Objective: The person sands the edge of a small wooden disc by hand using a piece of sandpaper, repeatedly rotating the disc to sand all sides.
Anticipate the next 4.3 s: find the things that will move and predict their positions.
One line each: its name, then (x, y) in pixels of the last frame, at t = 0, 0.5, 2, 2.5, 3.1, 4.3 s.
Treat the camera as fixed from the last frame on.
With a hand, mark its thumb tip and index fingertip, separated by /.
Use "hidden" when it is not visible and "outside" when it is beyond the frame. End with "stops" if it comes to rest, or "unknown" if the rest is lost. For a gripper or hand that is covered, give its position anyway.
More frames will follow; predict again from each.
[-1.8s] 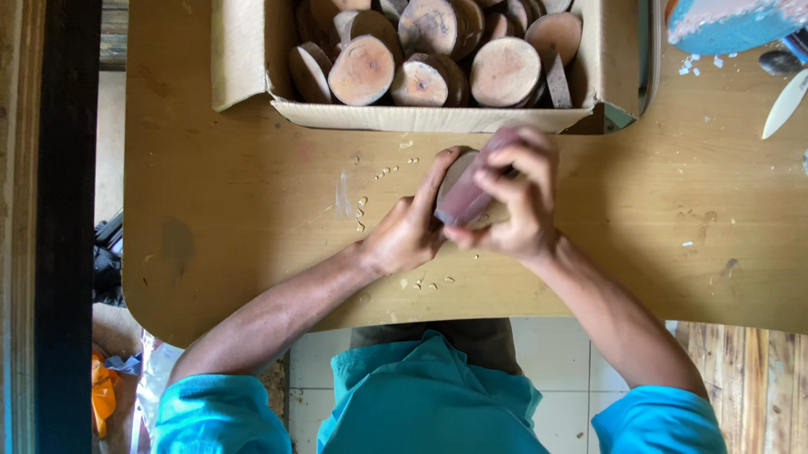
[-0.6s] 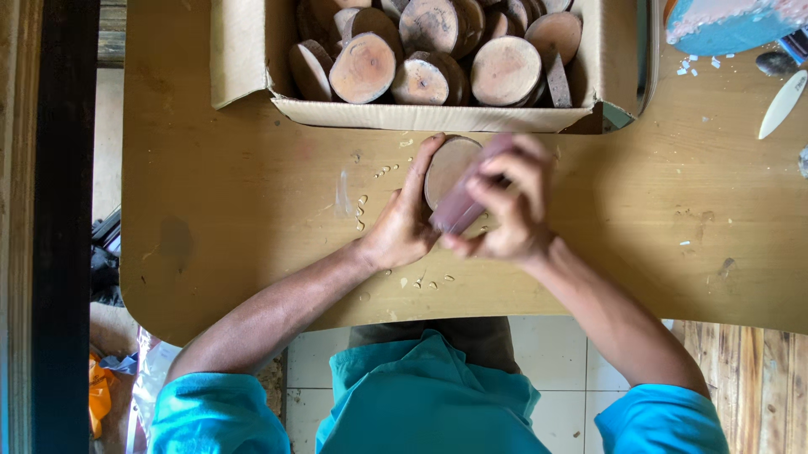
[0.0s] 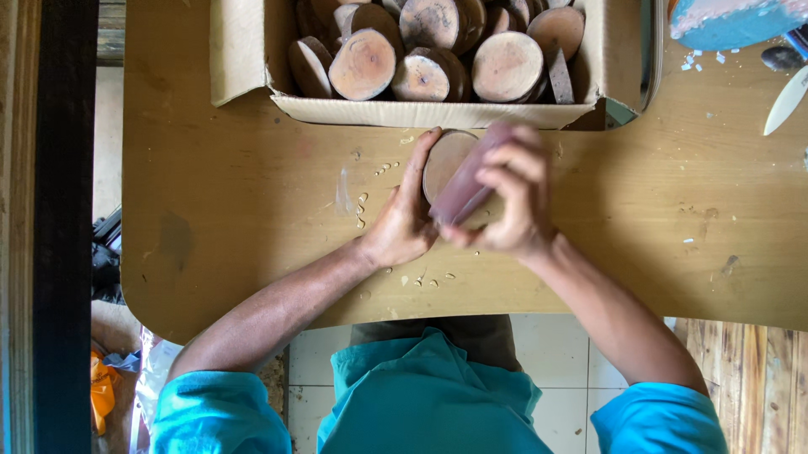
maroon sandpaper roll: (472, 174) (480, 167) (505, 148) (509, 146) (473, 182) (505, 149)
right hand: (442, 233)/(482, 176) (442, 222)/(487, 169) (463, 201)/(516, 147) (468, 197)/(518, 144) (439, 241)/(480, 183) (465, 203)/(516, 151)

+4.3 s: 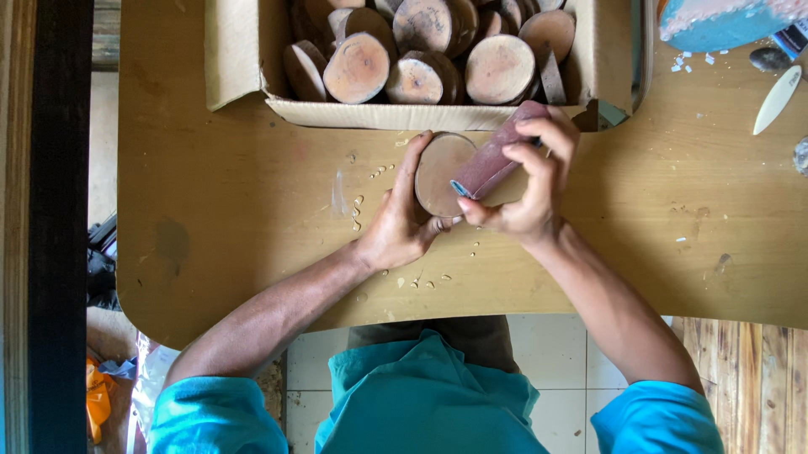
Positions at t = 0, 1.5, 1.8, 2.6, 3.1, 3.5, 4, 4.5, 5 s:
round wooden disc: (447, 174) (441, 171) (448, 176) (448, 183) (446, 201) (424, 208) (428, 202) stops
maroon sandpaper roll: (497, 151) (468, 190) (494, 155) (466, 191) (467, 181) (437, 217) (432, 217) (440, 200) (430, 212)
left hand: (449, 213)/(419, 126) (452, 212)/(418, 128) (454, 216)/(425, 129) (460, 233)/(433, 136) (427, 215)/(445, 143) (403, 173)/(438, 159) (410, 160)/(449, 157) (417, 170)/(454, 156) (414, 160)/(453, 168)
right hand: (459, 205)/(508, 153) (446, 249)/(473, 193) (460, 211)/(504, 153) (442, 254)/(471, 192) (441, 239)/(474, 178) (422, 277)/(437, 227) (415, 271)/(427, 226) (419, 258)/(441, 207) (418, 272)/(431, 222)

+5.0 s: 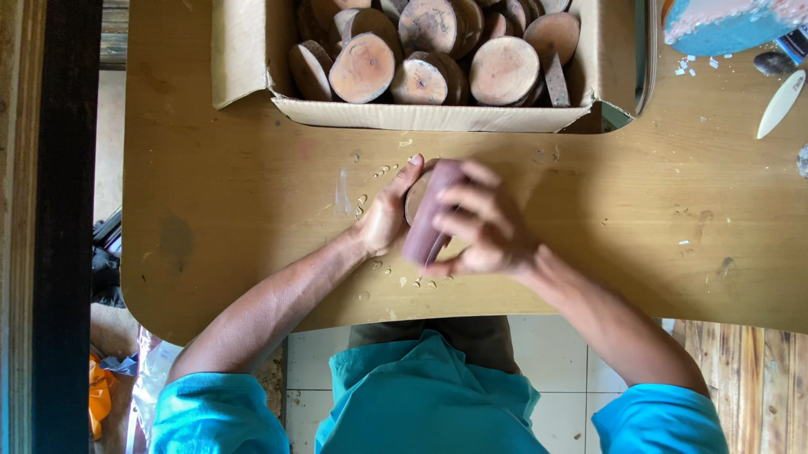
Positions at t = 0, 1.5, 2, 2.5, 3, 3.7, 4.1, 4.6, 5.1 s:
round wooden disc: (437, 202) (449, 193) (447, 191) (448, 191) (444, 191) (439, 188) (436, 187) (427, 175) (430, 178)
maroon sandpaper roll: (434, 212) (471, 163) (479, 154) (475, 159) (476, 158) (436, 199) (437, 200) (451, 187) (466, 173)
left hand: (419, 161)/(457, 169) (425, 165)/(461, 149) (426, 163)/(461, 146) (426, 165)/(463, 148) (424, 159)/(462, 147) (416, 158)/(446, 139) (412, 161)/(446, 138) (395, 150)/(432, 127) (399, 153)/(436, 130)
right hand: (421, 271)/(435, 222) (437, 219)/(475, 163) (443, 205)/(488, 156) (439, 208)/(481, 161) (436, 210)/(482, 154) (416, 247)/(432, 202) (418, 249)/(435, 202) (428, 235)/(451, 193) (430, 220)/(461, 173)

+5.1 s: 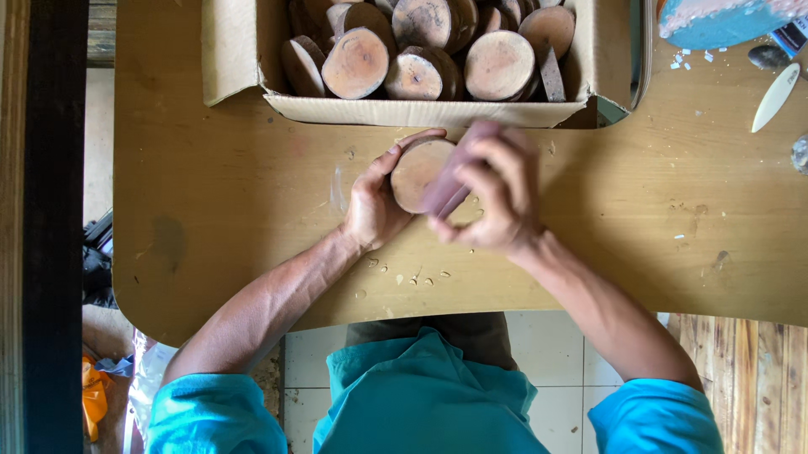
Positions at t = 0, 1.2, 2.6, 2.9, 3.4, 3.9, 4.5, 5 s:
round wooden disc: (425, 175) (441, 185) (428, 176) stops
maroon sandpaper roll: (462, 170) (457, 166) (470, 166) (467, 161) (471, 150) (465, 156) (441, 180) (437, 184)
left hand: (394, 150)/(431, 127) (422, 160)/(449, 143) (397, 149)/(436, 127) (403, 152)/(443, 127) (407, 152)/(446, 130) (414, 151)/(448, 133) (402, 152)/(433, 133) (402, 148)/(431, 133)
right hand: (427, 218)/(457, 170) (424, 221)/(458, 164) (436, 214)/(472, 164) (436, 206)/(469, 160) (436, 196)/(477, 150) (430, 203)/(468, 155) (419, 226)/(443, 179) (416, 226)/(437, 184)

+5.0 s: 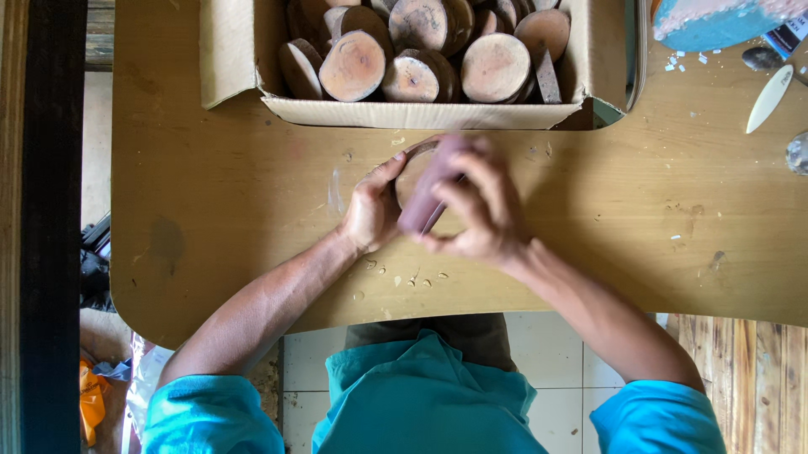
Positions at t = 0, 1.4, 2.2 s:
maroon sandpaper roll: (436, 185) (443, 175) (474, 149)
right hand: (415, 227)/(436, 185) (420, 223)/(444, 175) (438, 192)/(479, 144)

